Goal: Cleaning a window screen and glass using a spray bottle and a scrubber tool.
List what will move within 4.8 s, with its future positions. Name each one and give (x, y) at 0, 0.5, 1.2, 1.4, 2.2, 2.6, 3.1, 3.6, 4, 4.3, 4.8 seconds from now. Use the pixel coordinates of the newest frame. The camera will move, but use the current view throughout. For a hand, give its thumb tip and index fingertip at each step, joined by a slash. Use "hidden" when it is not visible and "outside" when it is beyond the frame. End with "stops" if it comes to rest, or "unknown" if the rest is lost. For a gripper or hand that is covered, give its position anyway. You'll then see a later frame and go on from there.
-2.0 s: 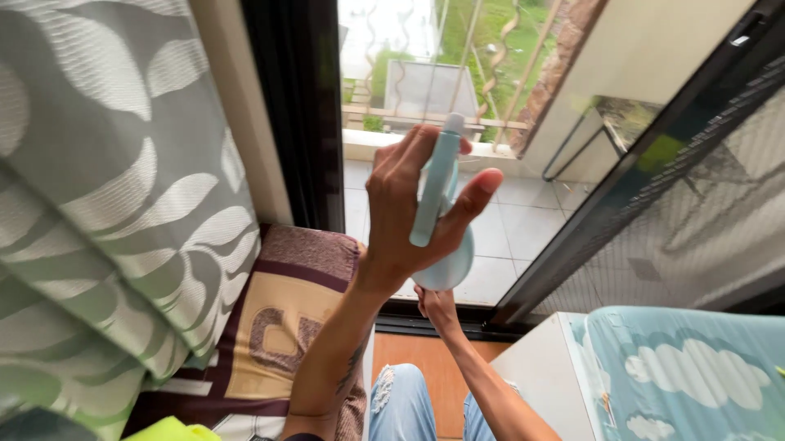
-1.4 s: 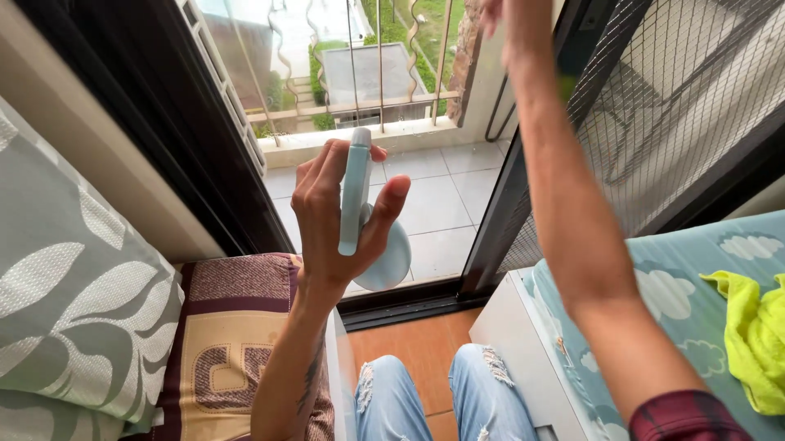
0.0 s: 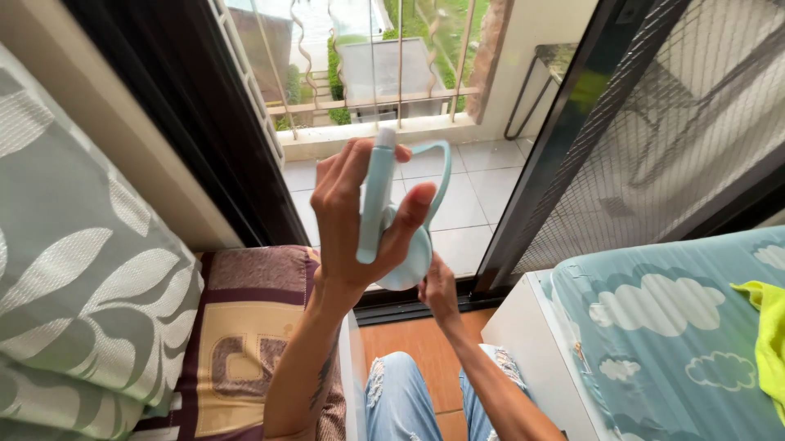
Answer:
light blue spray bottle: (392, 220) (388, 221) (395, 221) (394, 230) (393, 227) (376, 211) (375, 212) (374, 230) (383, 240) (389, 241) (411, 235)
light blue Y-shaped squeegee with dark handle: (429, 218) (447, 157) (486, 23) (482, 49) (468, 133) (463, 166) (397, 175) (342, 183) (524, 17) (504, 59) (449, 316)
left hand: (438, 186)/(402, 158) (433, 184)/(396, 161) (444, 181)/(404, 156) (453, 196)/(410, 172) (448, 176)/(418, 164) (400, 137)/(377, 144) (411, 157)/(379, 147) (441, 187)/(394, 166) (450, 199)/(406, 174) (444, 194)/(407, 178) (463, 194)/(428, 190)
right hand: (426, 253)/(419, 251) outside/(532, 29) (501, 45)/(477, 88) outside/(449, 27) (544, 15)/(510, 61) (466, 200)/(451, 218) outside/(434, 47) (408, 257)/(400, 261) outside/(522, 38) (505, 121)/(483, 150) (466, 352)/(461, 378)

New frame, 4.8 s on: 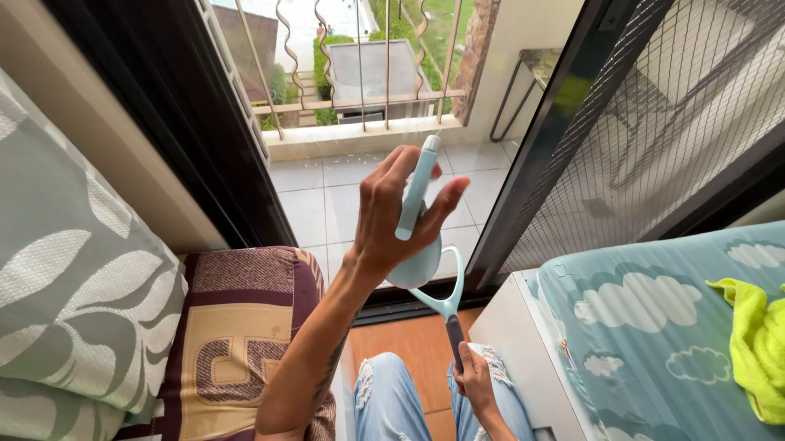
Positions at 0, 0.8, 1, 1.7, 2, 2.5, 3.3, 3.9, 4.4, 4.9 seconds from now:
light blue spray bottle: (416, 223) (370, 201) (371, 202) (366, 198) (359, 195) (357, 193) (352, 198) (345, 200) (272, 202) (305, 219)
light blue Y-shaped squeegee with dark handle: (448, 309) (462, 114) (468, 34) (496, 30) (517, 74) (512, 28) (455, 28) (435, 223) outside (416, 3)
left hand: (466, 183)/(431, 180) (379, 127)/(360, 133) (378, 127)/(358, 133) (367, 125)/(347, 134) (363, 123)/(342, 131) (355, 122)/(337, 128) (355, 123)/(338, 129) (354, 125)/(330, 127) (260, 120)/(252, 135) (326, 130)/(304, 156)
right hand: (465, 343)/(459, 368) outside/(500, 26) (481, 35)/(459, 67) (507, 43)/(482, 71) (514, 123)/(490, 148) (515, 100)/(485, 121) (467, 94)/(441, 113) (442, 254)/(431, 269) outside/(426, 0) outside/(418, 15)

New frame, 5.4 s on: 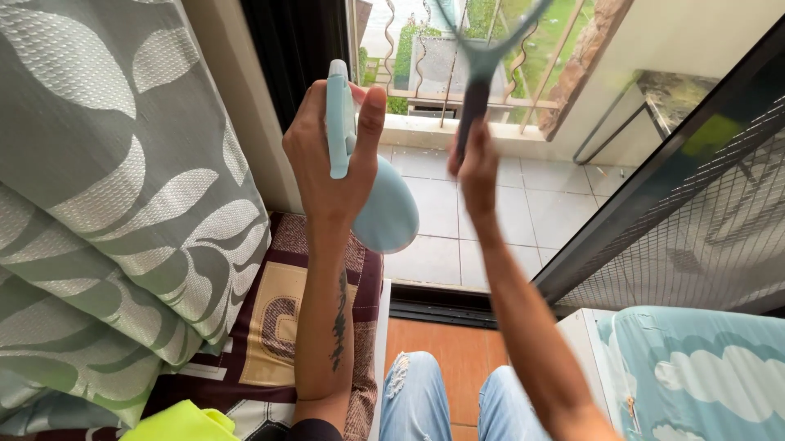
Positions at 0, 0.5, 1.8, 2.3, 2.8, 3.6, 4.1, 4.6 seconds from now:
light blue spray bottle: (373, 179) (367, 180) (352, 180) (338, 193) (328, 196) (305, 197) (312, 191) (307, 190)
light blue Y-shaped squeegee with dark handle: (483, 61) (508, 33) (497, 188) (526, 60) (438, 232) (416, 236) (508, 119) (472, 282)
left hand: (382, 93)/(362, 108) (366, 89)/(347, 108) (338, 92)/(331, 106) (306, 96)/(306, 107) (298, 106)/(306, 112) (253, 120)/(254, 131) (253, 136)/(252, 118) (242, 164)/(238, 118)
right hand: (483, 129)/(456, 140) (505, 115)/(470, 130) (496, 223)/(476, 237) (521, 119)/(487, 135) (446, 262)/(434, 280) (428, 261)/(423, 265) (501, 163)/(479, 167) (475, 308)/(459, 311)

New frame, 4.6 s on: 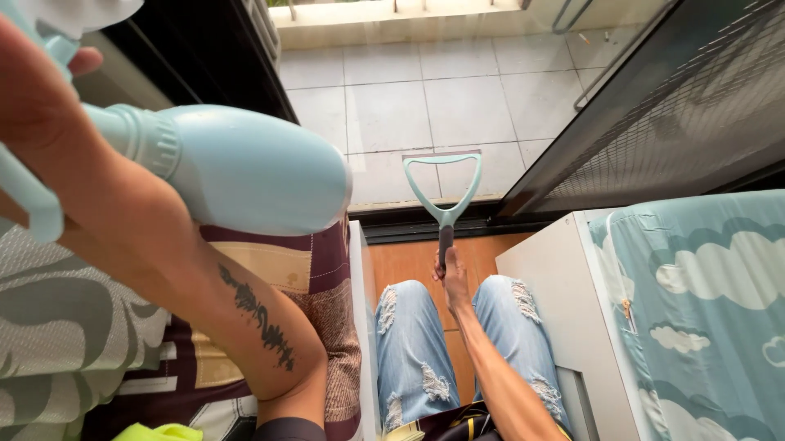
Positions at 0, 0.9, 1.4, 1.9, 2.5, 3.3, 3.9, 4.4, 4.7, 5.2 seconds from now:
light blue spray bottle: (190, 157) (212, 154) (215, 155) (211, 155) (202, 155) (193, 172) (200, 171) (345, 134) (344, 130) (353, 127)
light blue Y-shaped squeegee with dark handle: (446, 217) (466, 219) outside (465, 217) outside outside (423, 180) outside (456, 191) (484, 160)
left hand: (53, 138)/(37, 65) (181, 125)/(185, 83) (197, 121)/(208, 89) outside (75, 11)/(117, 11) (71, 2)/(116, 46) outside/(117, 41) (405, 28)/(347, 16) (397, 32)/(343, 17) (404, 36)/(353, 22)
right hand: (453, 243)/(438, 248) (470, 246)/(455, 250) outside/(570, 10) (472, 244)/(456, 247) (451, 30)/(423, 48) outside (441, 223)/(425, 233) outside (465, 234)/(447, 246) outside

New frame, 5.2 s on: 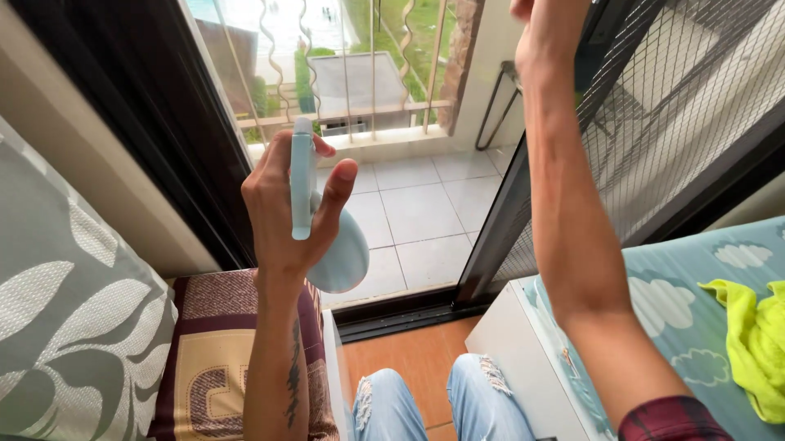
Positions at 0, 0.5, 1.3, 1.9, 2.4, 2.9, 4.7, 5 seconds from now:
light blue spray bottle: (324, 220) (319, 217) (315, 220) (300, 227) (290, 228) (286, 229) (272, 234) (289, 237)
light blue Y-shaped squeegee with dark handle: (440, 232) (460, 203) (423, 41) outside (383, 179) outside (480, 78) (468, 107)
left hand: (355, 159)/(320, 152) (352, 155)/(318, 148) (346, 155)/(311, 147) (331, 156)/(295, 151) (316, 155)/(280, 148) (308, 157)/(273, 150) (257, 185)/(240, 153) (298, 173)/(264, 158)
right hand: outside/(532, 9) (466, 246)/(453, 264) (433, 123)/(411, 144) (434, 19)/(414, 55) (398, 235)/(387, 253) (418, 37)/(399, 61) (487, 147)/(459, 152) unknown

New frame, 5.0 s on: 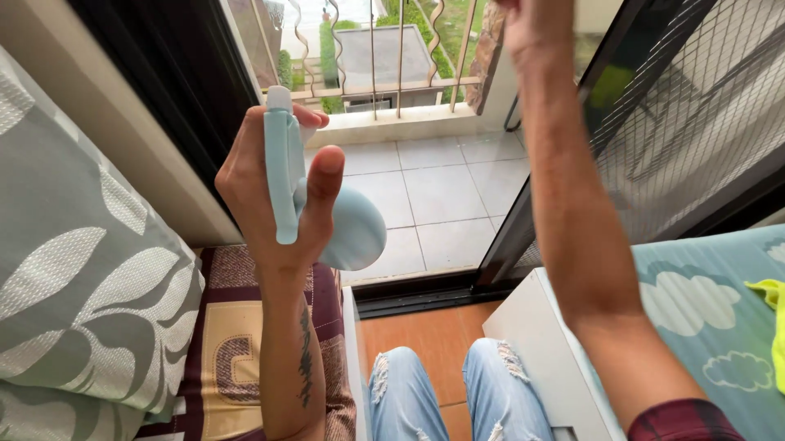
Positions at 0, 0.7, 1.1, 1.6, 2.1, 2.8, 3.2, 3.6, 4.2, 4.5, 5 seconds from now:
light blue spray bottle: (329, 208) (329, 209) (358, 204) (371, 202) (350, 248) (529, 357) (525, 347) (536, 369) (503, 329) (497, 361) (493, 359)
light blue Y-shaped squeegee with dark handle: (511, 90) (480, 147) (564, 25) (469, 250) (398, 147) (369, 178) (369, 279) (374, 191) (413, 315) (420, 154) (440, 282)
left hand: (345, 143)/(308, 128) (351, 149)/(316, 128) (400, 142)/(360, 130) (405, 139)/(382, 134) (358, 176)/(359, 178) (584, 362)/(565, 311) (582, 367)/(559, 310) (585, 387)/(564, 327) (572, 336)/(538, 289) (565, 382)/(537, 317) (567, 378)/(541, 314)

